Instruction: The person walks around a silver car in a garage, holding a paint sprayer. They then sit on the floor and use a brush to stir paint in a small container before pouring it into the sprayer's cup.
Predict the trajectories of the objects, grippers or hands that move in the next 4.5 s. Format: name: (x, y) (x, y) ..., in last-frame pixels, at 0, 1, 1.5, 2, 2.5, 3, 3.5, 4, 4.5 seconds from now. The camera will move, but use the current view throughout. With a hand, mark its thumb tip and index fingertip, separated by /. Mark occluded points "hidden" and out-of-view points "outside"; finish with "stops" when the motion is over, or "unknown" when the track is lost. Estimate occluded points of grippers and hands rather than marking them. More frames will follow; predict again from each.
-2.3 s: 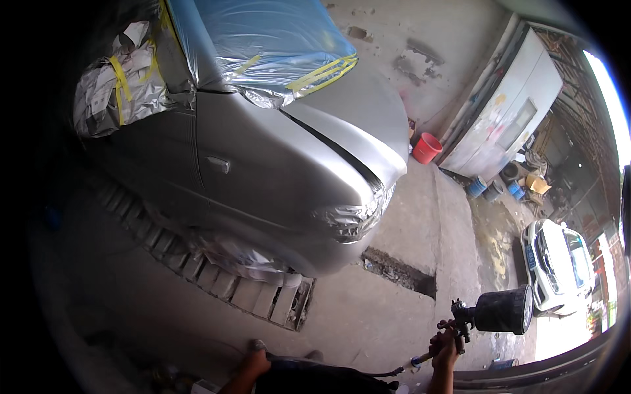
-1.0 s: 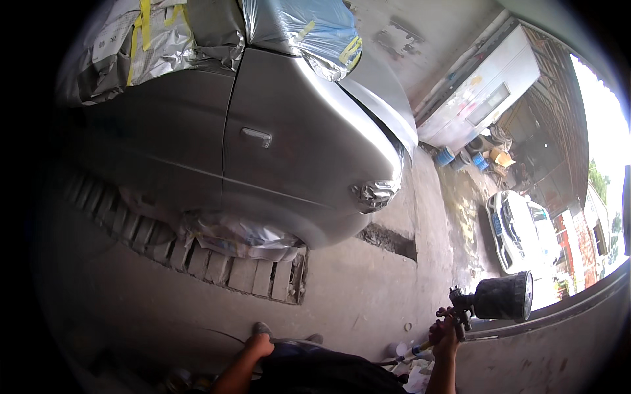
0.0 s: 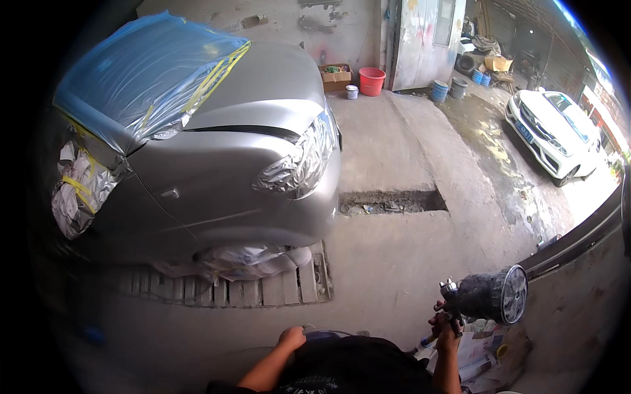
paint spray gun with black cup: (478, 298) (520, 224) (500, 182) (487, 153) (465, 143) (460, 130) (470, 141) (479, 158) (468, 151)
gray air hose: (340, 334) (396, 272) (407, 265) (419, 243) (431, 226) (457, 221) (468, 226) (481, 228) (488, 225)
left hand: (302, 336)/(302, 331) (356, 287)/(356, 287) (388, 297)/(380, 302) (413, 269)/(407, 274) (431, 253)/(428, 258) (479, 245)/(478, 249) (494, 253)/(491, 255) (503, 251)/(501, 254) (498, 233)/(494, 235)
right hand: (442, 314)/(442, 305) (490, 231)/(489, 225) (484, 193)/(477, 192) (476, 166)/(469, 165) (464, 160)/(462, 163) (463, 146)/(462, 149) (479, 159)/(474, 163) (487, 171)/(483, 175) (478, 165)/(474, 171)

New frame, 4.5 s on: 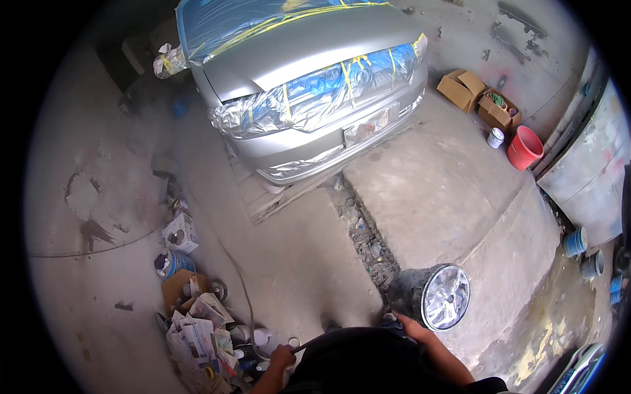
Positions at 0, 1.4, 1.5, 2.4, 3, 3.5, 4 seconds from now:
paint spray gun with black cup: (424, 296) (437, 270) (437, 271) (433, 271) (442, 272) stops
gray air hose: (308, 344) (324, 349) (324, 349) (278, 324) (283, 322) stops
left hand: (291, 354)/(292, 351) (318, 363)/(315, 360) (318, 363)/(315, 360) (318, 358)/(312, 358) stops
right hand: (397, 317)/(390, 316) (415, 301)/(411, 301) (415, 299)/(411, 301) (414, 298)/(412, 297) (421, 292)/(423, 299) (419, 294)/(416, 298) (422, 293)/(416, 293)

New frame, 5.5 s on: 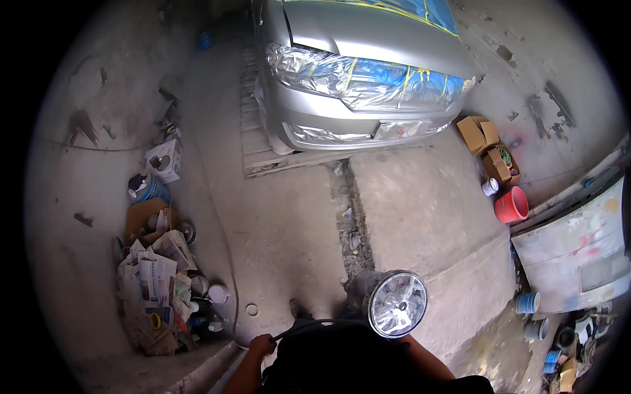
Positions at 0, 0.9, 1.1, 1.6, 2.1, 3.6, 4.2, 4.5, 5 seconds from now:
paint spray gun with black cup: (385, 300) (356, 257) (331, 251) (251, 227) (220, 162) (209, 126) (193, 122) (169, 121) (179, 131)
gray air hose: (311, 323) (290, 306) (276, 304) (226, 258) (197, 199) (166, 130) (167, 112) stops
left hand: (274, 344)/(272, 342) (260, 324)/(254, 324) (252, 317)/(249, 315) (210, 268)/(211, 265) (192, 203)/(189, 203) (151, 108)/(145, 106) (166, 92)/(165, 92) (170, 91)/(171, 90) (175, 88)/(175, 87)
right hand: (369, 319)/(366, 314) (345, 298)/(343, 290) (327, 288)/(327, 279) (244, 228)/(252, 215) (216, 168)/(224, 152) (196, 126)/(212, 119) (188, 122)/(202, 117) (171, 119)/(184, 118) (171, 131)/(181, 129)

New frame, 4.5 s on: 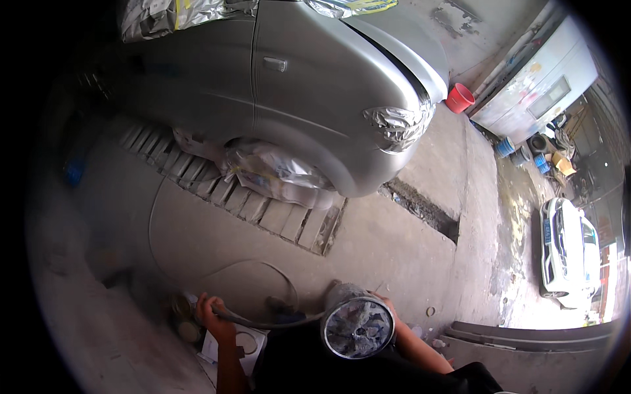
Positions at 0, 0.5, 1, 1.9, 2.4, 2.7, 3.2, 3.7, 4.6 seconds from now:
paint spray gun with black cup: (355, 321) (365, 308) (362, 309) (359, 304) (361, 303) (361, 300) (360, 299) (361, 297) (359, 291)
left hand: (219, 300)/(215, 299) (222, 290)/(218, 289) (226, 291)/(221, 289) (227, 294)/(221, 292) stops

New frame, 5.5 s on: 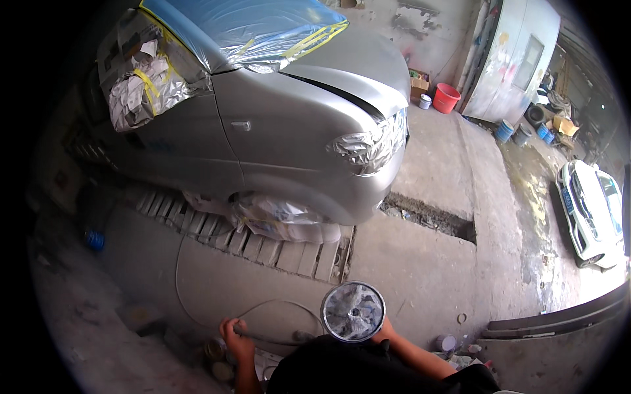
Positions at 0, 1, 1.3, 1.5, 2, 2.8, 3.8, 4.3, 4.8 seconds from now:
paint spray gun with black cup: (353, 312) (366, 303) (354, 302) (336, 306) (259, 316) (215, 285) (179, 276) (160, 271) (154, 252)
gray air hose: (279, 342) (290, 343) (283, 346) (267, 346) (220, 330) (186, 314) (163, 280) (146, 284) (140, 279)
left hand: (242, 323)/(237, 321) (252, 325)/(247, 323) (245, 331)/(239, 330) (236, 331)/(230, 330) (192, 317)/(188, 315) (167, 294)/(165, 292) (150, 262)/(148, 260) (134, 272)/(132, 271) (125, 270)/(123, 269)
right hand: (360, 325)/(356, 314) (372, 319)/(367, 309) (362, 318)/(357, 310) (347, 320)/(342, 312) (275, 319)/(271, 302) (235, 287)/(229, 271) (186, 289)/(187, 273) (171, 272)/(171, 260) (162, 255)/(161, 246)

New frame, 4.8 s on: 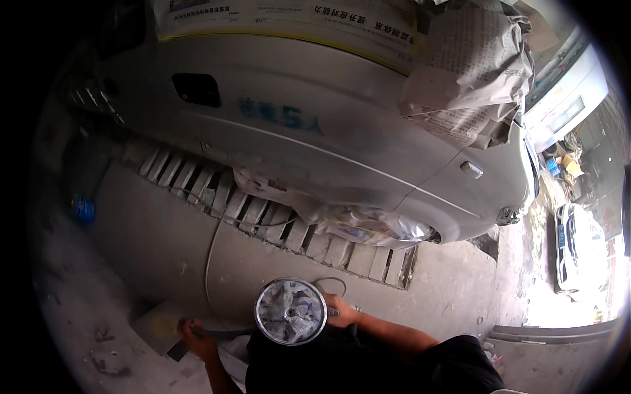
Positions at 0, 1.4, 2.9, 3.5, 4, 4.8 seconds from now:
paint spray gun with black cup: (292, 311) (150, 280) (99, 178) (85, 135) (70, 126) (71, 106)
gray air hose: (230, 333) (139, 279) (83, 223) (74, 192) (69, 177) (78, 152)
left hand: (195, 322)/(189, 320) (107, 278)/(107, 281) (70, 254)/(72, 261) (65, 222)/(67, 225) (62, 205)/(63, 207) (71, 176)/(72, 177)
right hand: (315, 316)/(307, 301) (162, 272)/(161, 256) (95, 192)/(96, 193) (80, 157)/(80, 156) (67, 141)/(70, 138) (70, 118)/(75, 113)

